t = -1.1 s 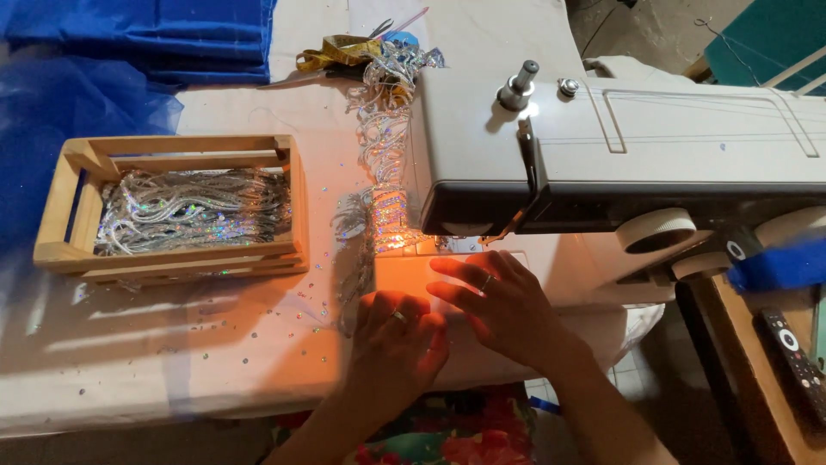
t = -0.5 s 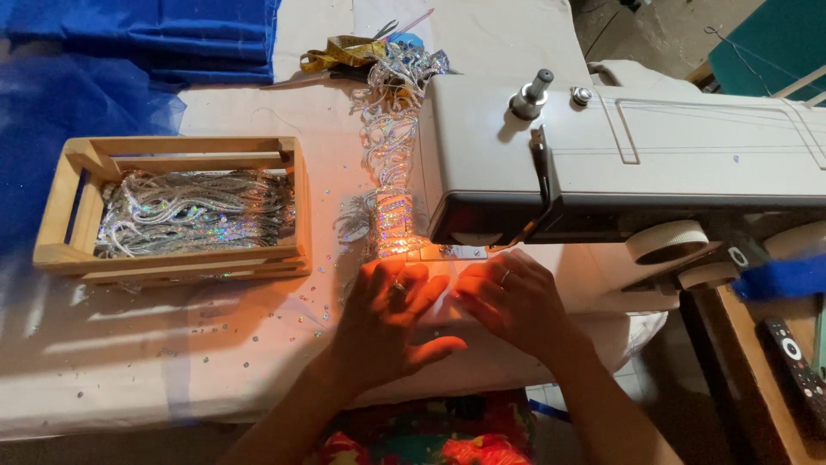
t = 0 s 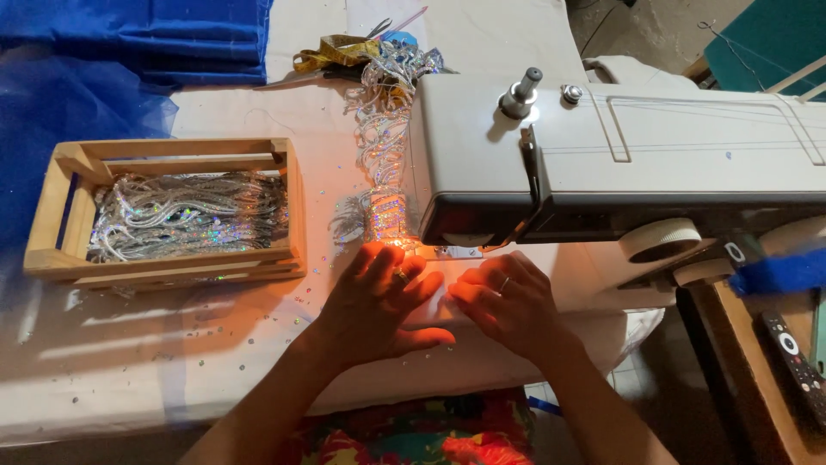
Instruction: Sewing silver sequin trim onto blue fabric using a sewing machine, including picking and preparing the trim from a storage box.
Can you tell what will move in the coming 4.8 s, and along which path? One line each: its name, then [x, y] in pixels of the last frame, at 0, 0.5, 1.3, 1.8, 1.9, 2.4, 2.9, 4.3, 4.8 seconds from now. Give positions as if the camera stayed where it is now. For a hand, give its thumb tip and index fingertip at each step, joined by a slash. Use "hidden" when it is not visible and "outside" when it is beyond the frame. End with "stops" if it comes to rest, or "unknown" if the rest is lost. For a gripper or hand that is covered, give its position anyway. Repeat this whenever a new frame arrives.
left hand: [454, 340]/[431, 282] [446, 359]/[430, 284] [448, 346]/[436, 279] [458, 333]/[439, 262] [459, 331]/[439, 259] [450, 314]/[403, 278] [443, 284]/[435, 258] [443, 293]/[424, 277] [439, 292]/[430, 266]
right hand: [450, 301]/[457, 290] [447, 302]/[451, 295] [453, 272]/[477, 287] [452, 271]/[473, 288] [452, 272]/[472, 287] [456, 271]/[474, 283] [452, 274]/[471, 276] [454, 276]/[471, 273] [456, 270]/[468, 267]

